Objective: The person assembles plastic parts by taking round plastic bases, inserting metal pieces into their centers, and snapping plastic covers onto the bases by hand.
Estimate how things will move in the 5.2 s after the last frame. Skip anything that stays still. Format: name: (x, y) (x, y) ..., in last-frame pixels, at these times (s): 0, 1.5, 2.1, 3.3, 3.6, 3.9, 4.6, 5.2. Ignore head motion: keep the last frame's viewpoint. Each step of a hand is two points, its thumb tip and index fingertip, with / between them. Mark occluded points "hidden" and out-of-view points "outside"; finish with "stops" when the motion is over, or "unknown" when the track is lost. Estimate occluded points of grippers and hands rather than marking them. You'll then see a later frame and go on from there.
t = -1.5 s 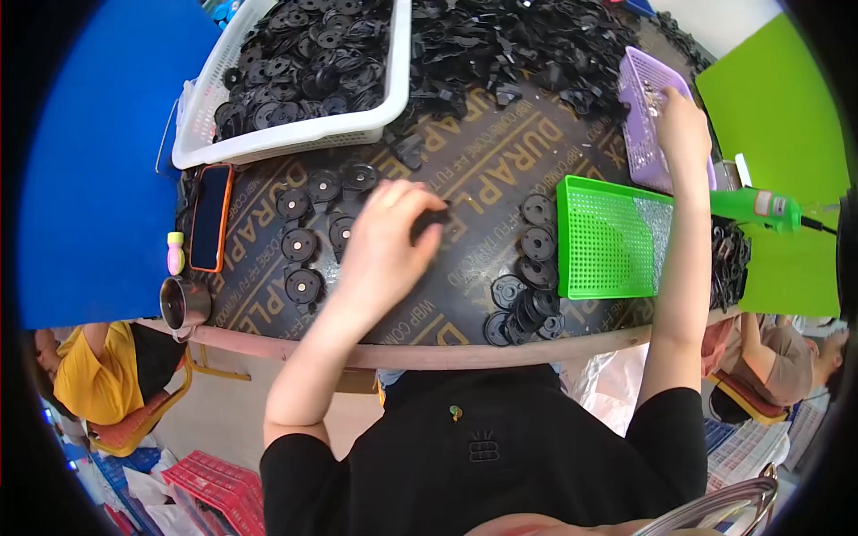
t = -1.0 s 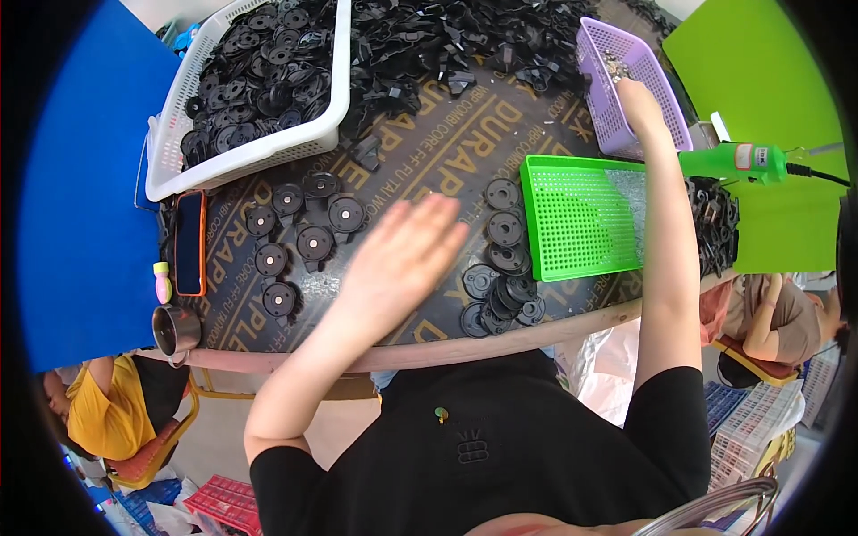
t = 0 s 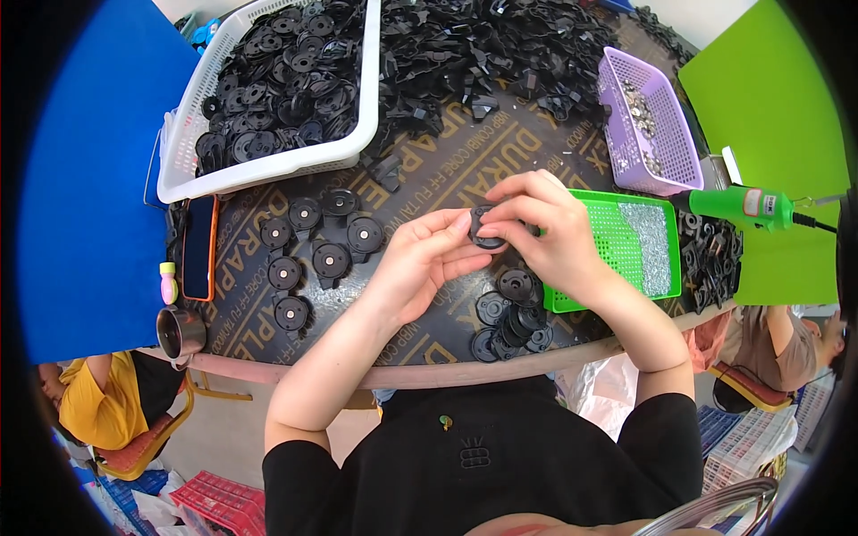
round black plastic base: (487, 228) (470, 232) (336, 313) (325, 308) stops
round black plastic base: (492, 307) (492, 307) (492, 307) (484, 313) (465, 278) (492, 205) (487, 219) (474, 208)
small metal insert: hidden hidden hidden (563, 136) (523, 207) (499, 214) (487, 217) (475, 207)
left hand: (462, 215)/(480, 213) (453, 213)/(466, 214) (325, 346)/(334, 326) (478, 323)/(487, 259) (469, 294)/(468, 253) (475, 186)/(498, 194) (455, 196)/(482, 200) (445, 201)/(467, 196)
right hand: (490, 231)/(498, 221) (504, 232)/(500, 226) (629, 134)/(613, 113) (568, 140)/(576, 136) (533, 209)/(541, 200) (510, 232)/(518, 219) (435, 163)/(416, 147) (532, 192)/(515, 158)

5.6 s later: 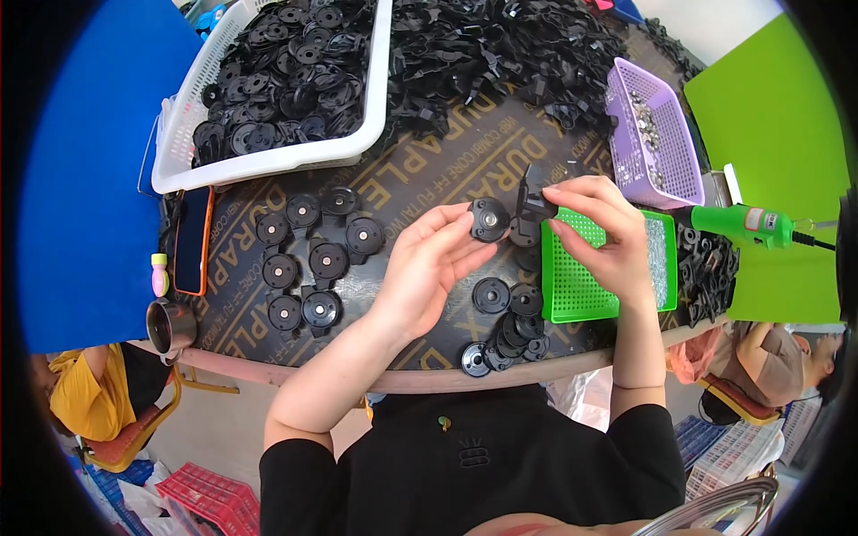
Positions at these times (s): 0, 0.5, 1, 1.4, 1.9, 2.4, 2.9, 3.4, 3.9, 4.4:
round black plastic base: (488, 220) (499, 233) (496, 246) (390, 293) (368, 284) stops
round black plastic base: (491, 295) (491, 295) (491, 295) (491, 295) (491, 295) (499, 225) (488, 231) (482, 224) (478, 227) (480, 236)
black plastic cover: (534, 198) (499, 232) (496, 245) hidden hidden hidden hidden hidden hidden hidden
black plastic cover: hidden hidden hidden hidden hidden hidden hidden (408, 118) (475, 224) (480, 233)
left hand: (463, 215)/(478, 208) (474, 224)/(493, 218) (486, 239)/(493, 221) (378, 329)/(391, 311) (460, 327)/(491, 295) (467, 210)/(485, 214) (457, 214)/(480, 220) (454, 213)/(476, 212) (453, 222)/(475, 217) (459, 218)/(475, 224)
right hand: (557, 227)/(553, 192) (530, 249)/(517, 223) (537, 252)/(529, 217) (653, 146)/(647, 128) (635, 135)/(635, 137) (542, 191)/(543, 182) (502, 242)/(507, 229) (452, 133)/(429, 119) (499, 234)/(497, 210) (504, 244)/(502, 229)

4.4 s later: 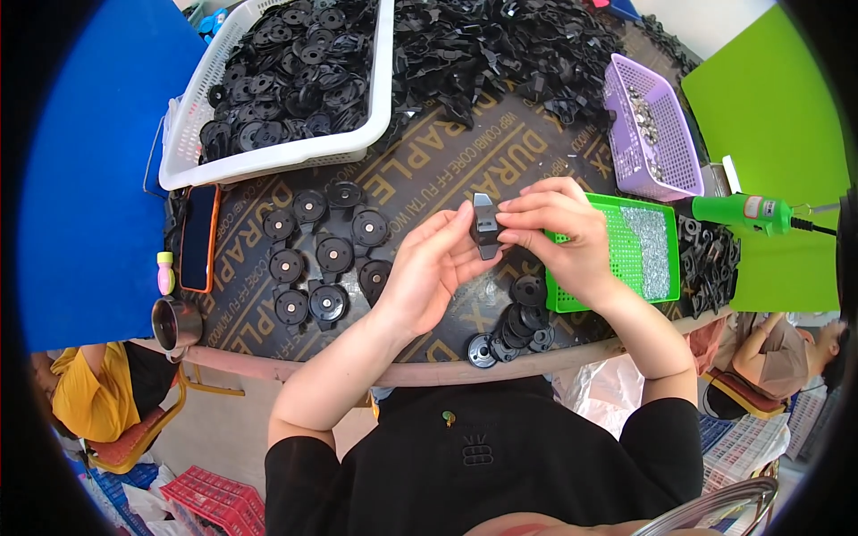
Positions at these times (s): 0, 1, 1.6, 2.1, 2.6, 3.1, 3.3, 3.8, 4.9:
round black plastic base: (485, 226) (251, 212) stops
round black plastic base: (528, 222) (528, 222) (528, 222) (531, 221) (517, 223) (519, 257) (518, 236) (505, 225) (487, 213)
black plastic cover: hidden hidden hidden hidden hidden hidden hidden (561, 122) (505, 188)
small metal insert: hidden hidden hidden hidden (514, 220) (517, 255) (516, 233) (503, 224) hidden
left hand: (464, 210)/(480, 216) (244, 233)/(246, 217) (428, 302)/(434, 283) (516, 231)/(514, 210) (494, 213)/(510, 216) (509, 230)/(517, 242) (500, 219)/(510, 226) (483, 201)/(500, 212) (461, 200)/(482, 202)
right hand: (509, 235)/(507, 220) (640, 130)/(642, 131) (637, 124)/(638, 126) (644, 124)/(642, 124) (523, 224)/(527, 218) (519, 229)/(520, 209) (561, 123)/(567, 103) (567, 135)/(558, 113) (529, 202)/(515, 173)

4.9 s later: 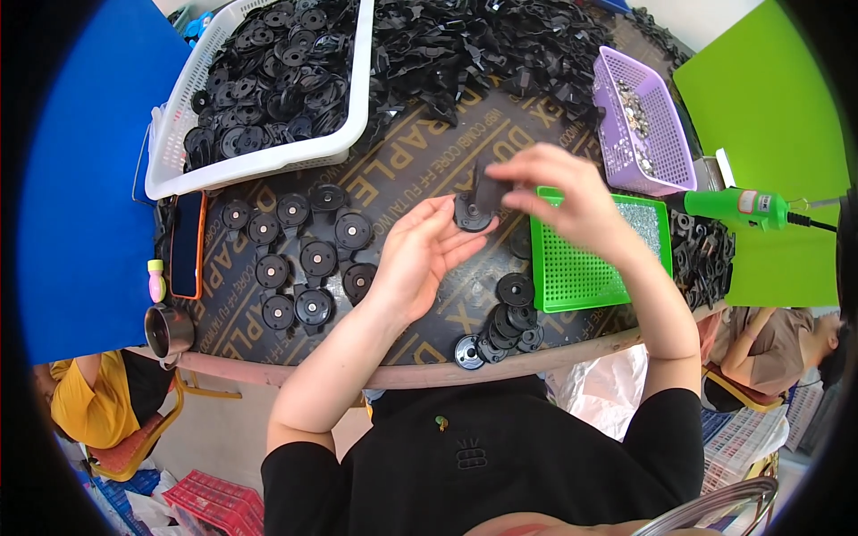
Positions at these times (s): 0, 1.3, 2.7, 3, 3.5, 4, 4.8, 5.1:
round black plastic base: (471, 212) (228, 255) (236, 254) stops
round black plastic base: (468, 351) (468, 351) (472, 286) (519, 226) hidden hidden (493, 232) (503, 223)
black plastic cover: (488, 186) (226, 257) hidden hidden hidden hidden hidden hidden
left hand: (443, 200)/(465, 200) (230, 280)/(214, 261) (462, 289)/(464, 266) (510, 237)/(514, 214) (498, 276)/(520, 270) (477, 275)/(502, 269) (477, 211)/(472, 191) (479, 208)/(494, 208)
right hand: (513, 200)/(497, 170) (654, 146)/(647, 129) (628, 126)/(624, 128) (638, 122)/(635, 120) (580, 130)/(588, 127) (564, 128)/(566, 112) (501, 220)/(507, 215) (503, 220)/(512, 214)

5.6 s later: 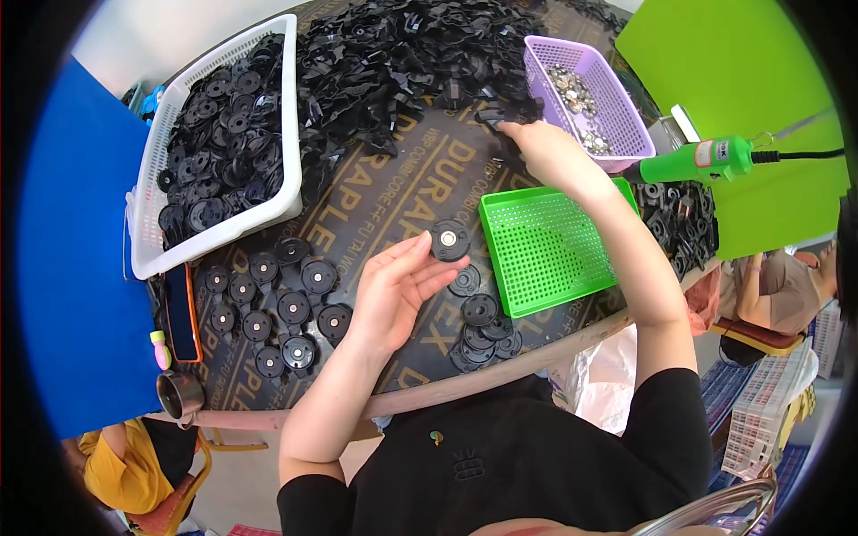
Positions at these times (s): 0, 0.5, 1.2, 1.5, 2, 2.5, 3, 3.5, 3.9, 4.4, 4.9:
round black plastic base: (448, 240) (447, 240) (445, 240) (447, 242) (264, 368) (231, 355) stops
round black plastic base: (464, 280) (464, 280) (464, 280) (464, 280) (464, 280) (464, 280) (466, 276) (448, 258) (433, 251) stops
black plastic cover: (493, 119) (478, 164) (442, 239) (444, 241) hidden hidden hidden hidden hidden hidden hidden
black plastic cover: hidden hidden hidden hidden hidden hidden hidden hidden hidden (474, 117) (492, 143)
left hand: (422, 236)/(444, 236) (422, 236)/(440, 235) (411, 226)/(447, 232) (412, 227)/(447, 233) (266, 381)/(257, 363) (228, 387)/(225, 361) (469, 283)/(452, 255) (443, 242)/(443, 232) (419, 244)/(435, 237) (409, 234)/(429, 235) (408, 235)/(427, 237)
right hand: (527, 155)/(506, 129) (500, 177)/(492, 160) (477, 247)/(457, 230) (476, 250)/(455, 232) (592, 120)/(584, 103) (580, 112)/(579, 112) (576, 107)/(580, 107) (466, 239)/(467, 229) (459, 252)/(455, 239) (488, 123)/(483, 112) (515, 150)/(486, 133)

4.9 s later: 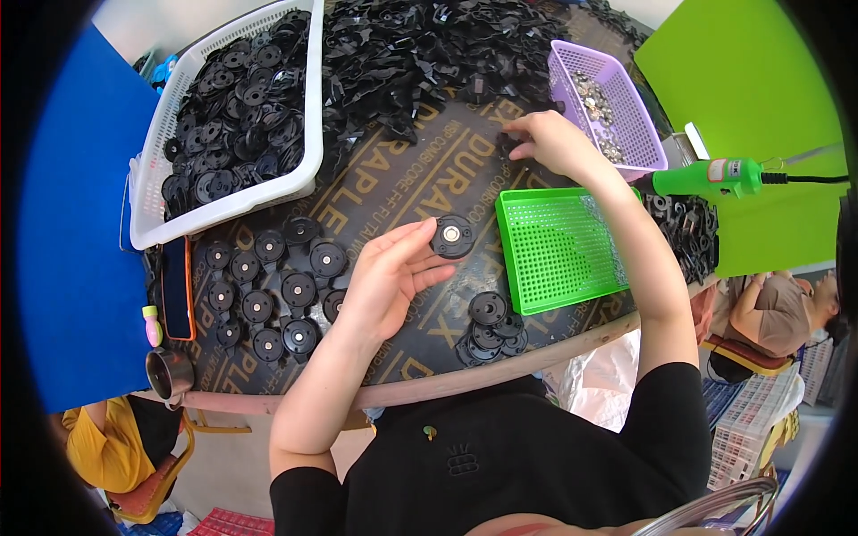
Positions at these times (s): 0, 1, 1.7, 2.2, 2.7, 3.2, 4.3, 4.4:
round black plastic base: (450, 236) (455, 240) (381, 380) (250, 366) stops
round black plastic base: (487, 308) (487, 308) (487, 308) (487, 308) (476, 274) (464, 234) (457, 251) (449, 246)
black plastic cover: (511, 141) (454, 239) (385, 377) hidden hidden hidden hidden hidden
small metal insert: hidden hidden hidden hidden hidden (541, 104) (456, 249) (448, 245)
left hand: (428, 222)/(445, 227) (432, 228)/(453, 228) (369, 388)/(381, 371) (244, 390)/(251, 379) (451, 329)/(484, 300) (448, 228)/(456, 230) (439, 224)/(463, 234) (439, 224)/(457, 235)
right hand: (533, 150)/(506, 131) (487, 251)/(460, 224) (594, 114)/(591, 99) (595, 103)/(600, 112) (588, 106)/(588, 111) (555, 105)/(557, 105) (476, 258)/(431, 158) (476, 172)/(457, 103)

